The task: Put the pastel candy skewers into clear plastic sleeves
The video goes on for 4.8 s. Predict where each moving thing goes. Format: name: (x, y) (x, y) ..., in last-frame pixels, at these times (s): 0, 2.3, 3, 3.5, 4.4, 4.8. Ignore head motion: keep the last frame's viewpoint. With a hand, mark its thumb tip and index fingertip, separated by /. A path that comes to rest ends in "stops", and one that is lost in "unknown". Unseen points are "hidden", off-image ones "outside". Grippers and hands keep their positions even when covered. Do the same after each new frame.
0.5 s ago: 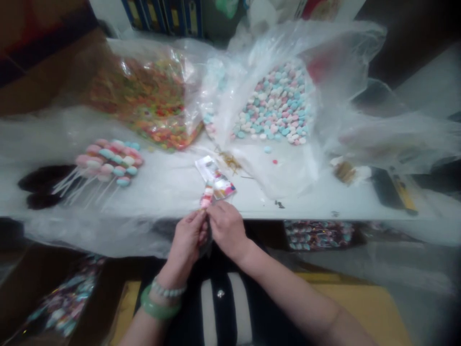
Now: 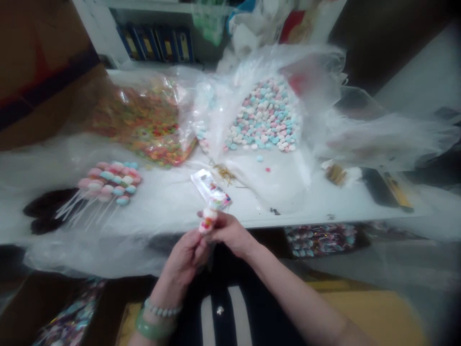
clear printed plastic sleeve: hidden (206, 189) (190, 178) (198, 181) (163, 199) (156, 198)
left hand: (204, 226)/(201, 246) (115, 228)/(116, 222) (200, 176)/(196, 180) (189, 179)/(174, 175) (152, 179)/(162, 186) (155, 187)/(154, 198)
right hand: (201, 239)/(200, 223) (220, 191)/(217, 193) (198, 191)/(204, 192) (217, 175)/(218, 177) (171, 197)/(178, 205) (156, 203)/(165, 200)

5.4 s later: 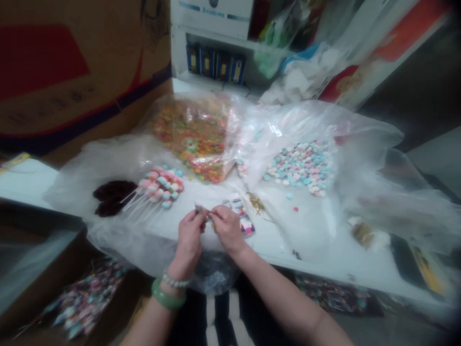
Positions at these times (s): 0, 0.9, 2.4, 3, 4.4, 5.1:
clear printed plastic sleeve: (204, 215) (191, 213) (122, 233) (150, 214) (188, 208) (194, 212)
pastel candy skewer: hidden hidden (164, 185) (200, 212) (223, 225) (219, 229)
left hand: (209, 210)/(204, 221) (188, 207)/(185, 208) (118, 230)/(113, 228) (143, 213)/(143, 209) (188, 209)/(190, 208) (192, 211)/(195, 210)
right hand: (209, 214)/(211, 222) (208, 219)/(211, 228) (138, 200)/(142, 200) (211, 235)/(214, 245) (245, 247)/(248, 255) (245, 245)/(244, 256)

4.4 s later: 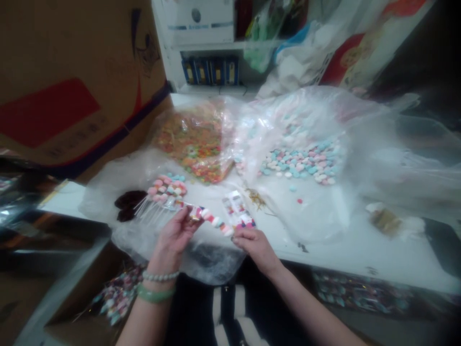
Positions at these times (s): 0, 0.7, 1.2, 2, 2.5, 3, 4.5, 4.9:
clear printed plastic sleeve: (186, 209) (191, 212) (202, 213) (195, 211) (194, 215) (202, 214) stops
left hand: (187, 210)/(186, 208) (190, 211)/(192, 210) (204, 214)/(208, 214) (197, 210)/(201, 207) (196, 212)/(204, 213) (202, 212)/(209, 214) (208, 208)/(209, 214) (206, 209)/(209, 212)
right hand: (236, 240)/(239, 248) (238, 239)/(239, 250) (232, 240)/(233, 247) (224, 237)/(224, 243) (224, 238)/(226, 241) (224, 238)/(222, 244) (219, 238)/(221, 240) (225, 236)/(225, 236)

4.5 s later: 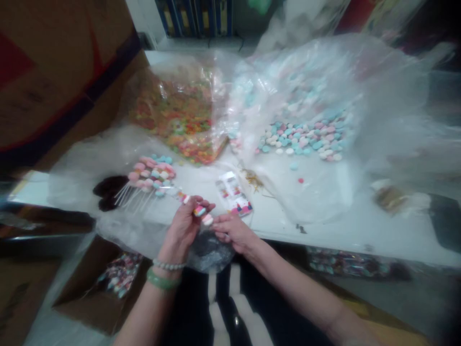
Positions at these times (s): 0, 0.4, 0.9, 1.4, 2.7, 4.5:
clear printed plastic sleeve: (191, 203) (191, 203) (200, 196) (186, 197) (186, 205) (234, 215)
pastel candy skewer: (199, 210) (202, 210) (206, 203) (194, 205) (186, 205) (234, 215)
left hand: (197, 195)/(199, 201) (196, 196)/(199, 198) (213, 204)/(214, 203) (187, 186)/(190, 188) (186, 195)/(193, 200) (234, 219)/(232, 229)
right hand: (212, 227)/(213, 229) (217, 224)/(217, 224) (213, 221)/(213, 226) (210, 222)/(210, 227) (209, 221)/(208, 229) (227, 209)/(231, 204)

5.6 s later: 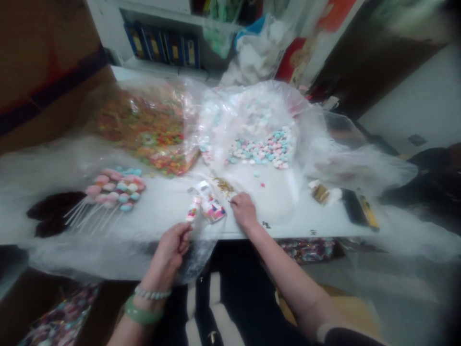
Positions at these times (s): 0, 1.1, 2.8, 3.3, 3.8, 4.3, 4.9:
clear printed plastic sleeve: (194, 209) (193, 211) hidden (169, 265) hidden hidden hidden
pastel candy skewer: (194, 209) (193, 211) hidden (169, 265) hidden hidden hidden
gold twist tie: (230, 201) (187, 226) hidden (174, 247) hidden hidden hidden
clear printed plastic sleeve: hidden hidden hidden hidden hidden (207, 202) (184, 210)
left hand: (190, 225)/(188, 230) (191, 224)/(188, 233) (176, 238)/(172, 237) (165, 244)/(182, 247) unknown
right hand: (236, 202)/(232, 204) (189, 227)/(186, 227) unknown

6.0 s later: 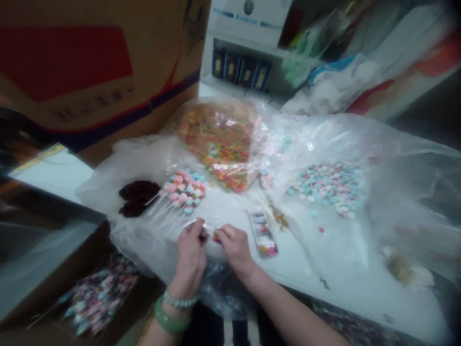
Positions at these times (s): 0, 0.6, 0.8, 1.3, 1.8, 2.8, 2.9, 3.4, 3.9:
clear printed plastic sleeve: (207, 233) (153, 234) (138, 238) (149, 232) (218, 230) (238, 239) (233, 241) (210, 227) (217, 229)
pastel candy skewer: hidden (190, 198) (190, 196) (199, 201) (225, 240) (251, 217) (244, 216) (242, 249) (243, 246)
left hand: (206, 218)/(201, 227) (160, 224)/(155, 230) (143, 231)/(141, 236) (152, 228)/(150, 229) (223, 224)/(221, 226) (237, 230)/(234, 233) (223, 226)/(227, 233) (203, 221)/(208, 222) (207, 222)/(213, 224)
right hand: (216, 229)/(222, 243) (180, 217)/(180, 219) (169, 209)/(172, 210) (204, 236)/(207, 246) (240, 269)/(243, 283) (249, 245)/(247, 250) (251, 245)/(247, 250) (265, 274)/(257, 279) (264, 271)/(255, 276)

